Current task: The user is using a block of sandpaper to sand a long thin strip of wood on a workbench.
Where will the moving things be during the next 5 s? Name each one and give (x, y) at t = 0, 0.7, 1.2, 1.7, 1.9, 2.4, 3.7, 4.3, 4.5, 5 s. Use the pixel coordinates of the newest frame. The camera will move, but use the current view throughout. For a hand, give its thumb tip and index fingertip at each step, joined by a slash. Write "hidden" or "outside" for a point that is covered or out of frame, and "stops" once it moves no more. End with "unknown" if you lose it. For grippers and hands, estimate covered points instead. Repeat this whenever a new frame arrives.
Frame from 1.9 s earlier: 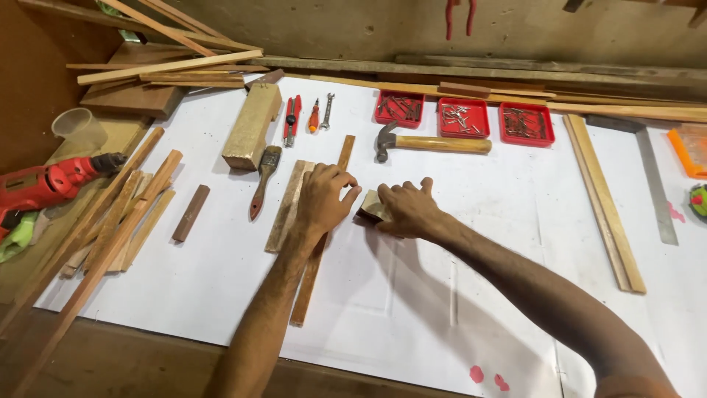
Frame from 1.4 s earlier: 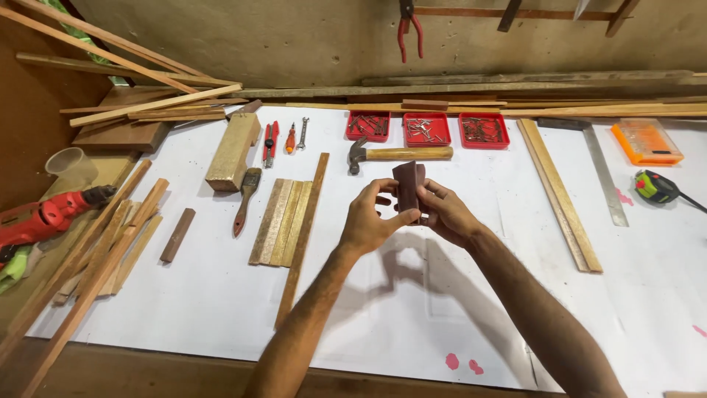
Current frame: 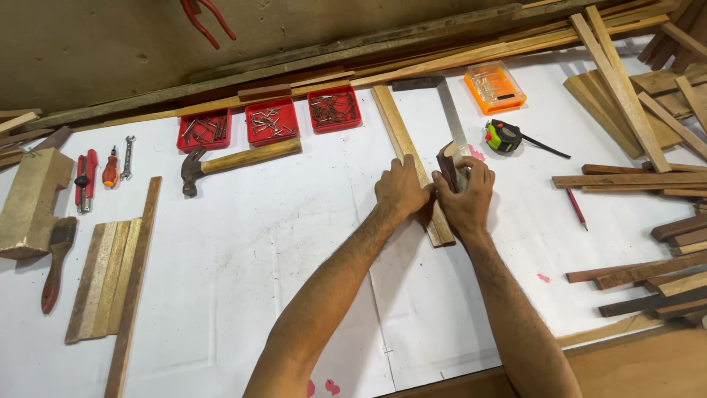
sandpaper block: (453, 166) (453, 163) (393, 177) (381, 174) (393, 157) (385, 171) (382, 152) (350, 163) (385, 143) (305, 198)
long thin wood strip: (407, 166) (393, 164) (358, 192) (341, 209) (338, 207) (334, 201) (316, 206) (292, 208) (288, 212) (287, 195)
left hand: (435, 186)/(409, 163) (398, 176)/(385, 166) (347, 209)/(353, 195) (329, 233)/(332, 210) (327, 229)/(329, 207) (318, 228)/(323, 203) (296, 233)/(303, 208) (263, 231)/(270, 213) (256, 239)/(262, 222) (263, 236)/(258, 210)
right hand: (435, 177)/(458, 165) (436, 174)/(456, 158) (382, 202)/(382, 175) (371, 189)/(373, 170) (382, 166)/(387, 151) (378, 182)/(380, 165) (372, 161)/(375, 147) (341, 181)/(340, 160) (373, 152)/(375, 134) (301, 224)/(292, 197)

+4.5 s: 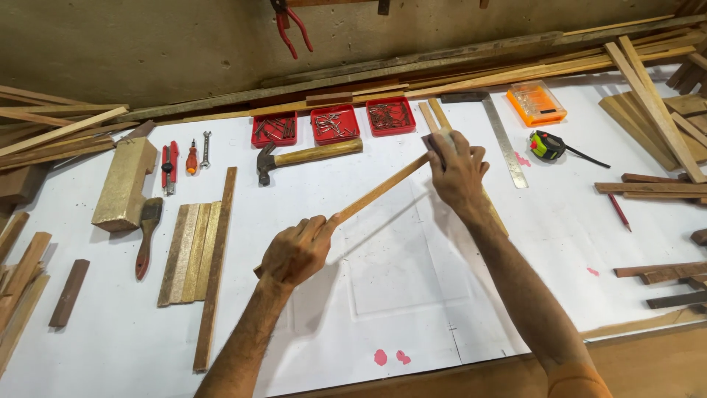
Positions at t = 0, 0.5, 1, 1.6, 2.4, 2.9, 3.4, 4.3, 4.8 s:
sandpaper block: (442, 149) (371, 195) (420, 151) (378, 175) (396, 171) (373, 186) (430, 157) (354, 205) (340, 213)
long thin wood strip: (356, 207) (356, 191) (344, 210) (344, 197) (341, 210) (339, 213) (336, 212) (276, 199) (298, 188)
left hand: (325, 230)/(334, 214) (334, 227)/(331, 203) (314, 248)/(313, 226) (324, 235)/(319, 213) (318, 241)/(315, 219) (317, 238)/(318, 219) (304, 233)/(308, 219) (259, 206)/(259, 193) (318, 210)/(324, 202)
right hand: (430, 157)/(433, 141) (363, 220)/(360, 193) (412, 163)/(414, 148) (374, 200)/(370, 177) (391, 192)/(387, 172) (368, 206)/(362, 184) (426, 165)/(429, 149) (351, 225)/(343, 193) (330, 234)/(331, 203)

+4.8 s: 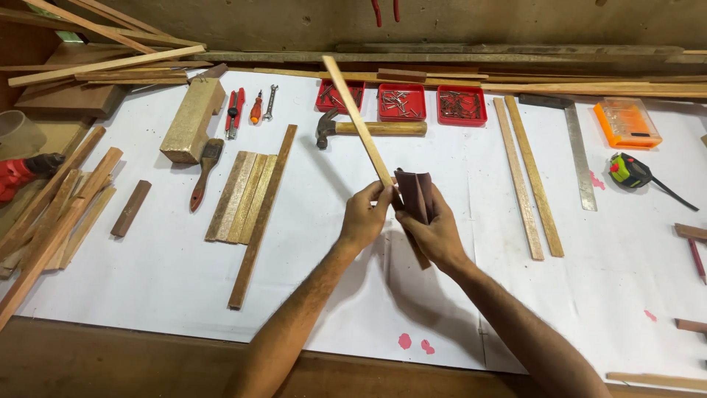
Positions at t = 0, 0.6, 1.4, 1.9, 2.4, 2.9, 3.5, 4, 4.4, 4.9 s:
sandpaper block: (414, 196) (418, 182) (428, 188) (479, 141) (428, 180) (469, 150) (450, 164) (404, 185) (400, 173) (405, 169)
long thin wood strip: (377, 163) (409, 187) (407, 196) (403, 202) (404, 192) (402, 201) (392, 205) (383, 197) (359, 193) (344, 204)
left hand: (391, 188)/(396, 182) (395, 202)/(403, 212) (386, 215)/(400, 219) (381, 220)/(390, 227) (385, 215)/(384, 207) (382, 224)/(382, 212) (383, 229)/(372, 211) (370, 223)/(362, 206) (339, 222)/(332, 201) (324, 230)/(319, 209)
right hand: (400, 214)/(406, 184) (406, 207)/(404, 180) (416, 210)/(413, 187) (467, 153)/(470, 133) (419, 201)/(418, 176) (458, 165)/(460, 145) (441, 178)/(441, 158) (399, 205)/(395, 181) (398, 201)/(386, 180) (409, 190)/(391, 174)

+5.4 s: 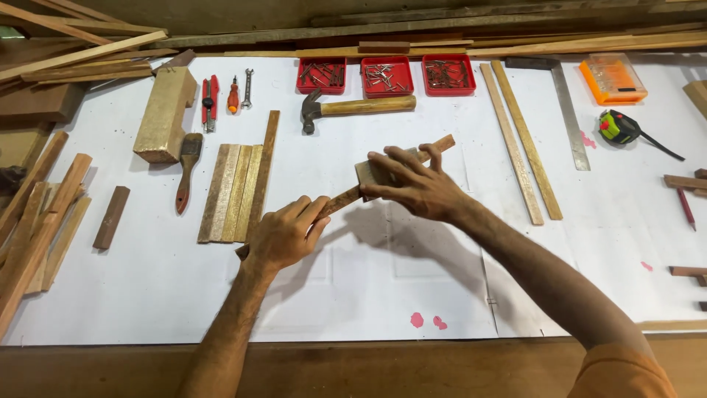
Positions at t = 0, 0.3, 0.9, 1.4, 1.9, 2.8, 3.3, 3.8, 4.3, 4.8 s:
sandpaper block: (377, 179) (462, 136) (440, 172) (557, 133) (542, 146) (523, 148) (571, 138) (503, 159) (593, 134) (533, 154)
long thin wood strip: (348, 197) (362, 197) (416, 186) (462, 181) (487, 173) (477, 172) (473, 182) (474, 173) (484, 171) (440, 161)
left hand: (328, 221)/(323, 200) (335, 225)/(330, 203) (398, 209)/(394, 189) (444, 200)/(440, 182) (469, 195)/(467, 176) (461, 193)/(458, 174) (453, 201)/(450, 183) (453, 197)/(449, 177) (449, 196)/(445, 180) (422, 168)/(431, 150)
right hand: (390, 195)/(362, 190) (456, 162)/(445, 143) (429, 194)/(425, 172) (537, 146)/(547, 126) (520, 162)/(529, 138) (502, 167)/(510, 143) (551, 148)/(562, 131) (487, 180)/(489, 158) (571, 147)/(584, 126) (525, 166)/(530, 131)

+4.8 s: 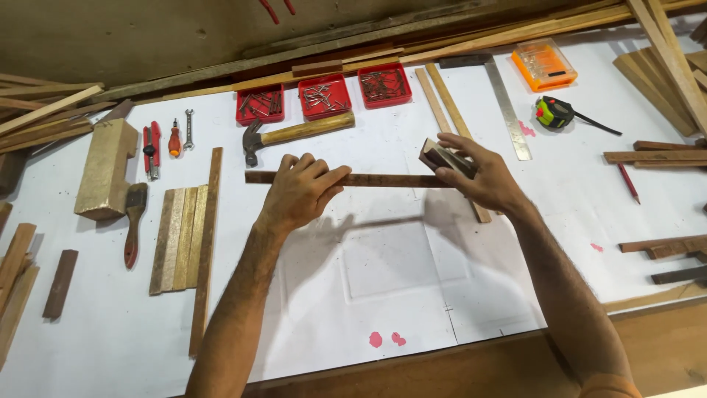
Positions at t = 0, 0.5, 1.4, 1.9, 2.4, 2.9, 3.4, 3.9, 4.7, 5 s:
sandpaper block: (446, 160) (408, 194) (335, 201) (358, 156) (372, 146) (381, 133) (350, 191) (401, 143) (410, 166) (448, 134)
long thin wood strip: (359, 180) (342, 162) (299, 142) (347, 172) (350, 192) (348, 198) (343, 192) (366, 193) (382, 201) (384, 211)
left hand: (344, 190)/(348, 171) (321, 160)/(334, 139) (306, 181)/(313, 164) (337, 198)/(347, 180) (338, 217)/(351, 201) (332, 219)/(345, 206) (329, 211)/(344, 205) (343, 214)/(357, 201) (362, 218)/(374, 207) (361, 231)/(372, 219)
right hand: (439, 174)/(441, 138) (410, 222)/(399, 166) (324, 224)/(334, 186) (351, 163)/(355, 155) (363, 153)/(368, 147) (373, 140)/(378, 131) (346, 211)/(345, 193) (393, 161)/(394, 146) (404, 183)/(401, 169) (440, 143)/(444, 135)

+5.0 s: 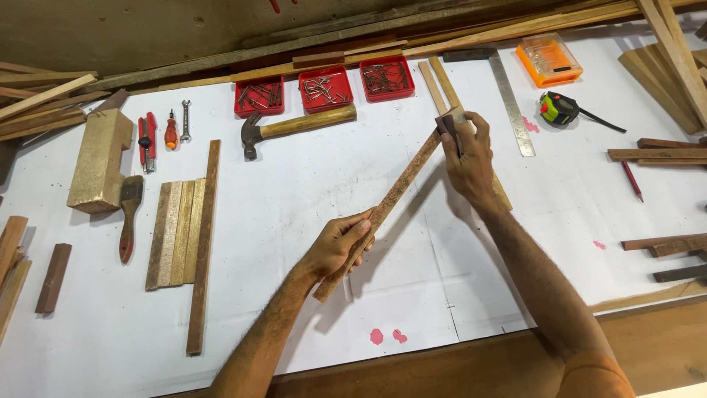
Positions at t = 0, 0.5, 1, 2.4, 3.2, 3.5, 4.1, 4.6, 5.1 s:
sandpaper block: (452, 127) (420, 173) (492, 131) (452, 112) (454, 117) (424, 132) (456, 118) (397, 154) (434, 131)
long thin wood strip: (388, 203) (405, 183) (434, 189) (351, 174) (358, 180) (358, 185) (359, 184) (351, 186) (348, 189)
left hand: (365, 223)/(375, 212) (386, 202)/(396, 190) (419, 216)/(423, 197) (353, 175)/(352, 170) (363, 182)/(360, 174) (366, 184)/(362, 175) (362, 188)/(360, 180) stops
right hand: (444, 136)/(447, 128) (412, 195)/(413, 180) (478, 142)/(487, 128) (435, 133)/(438, 107) (441, 140)/(445, 114) (412, 156)/(417, 131) (440, 138)/(448, 113) (391, 180)/(390, 156) (420, 152)/(425, 128)

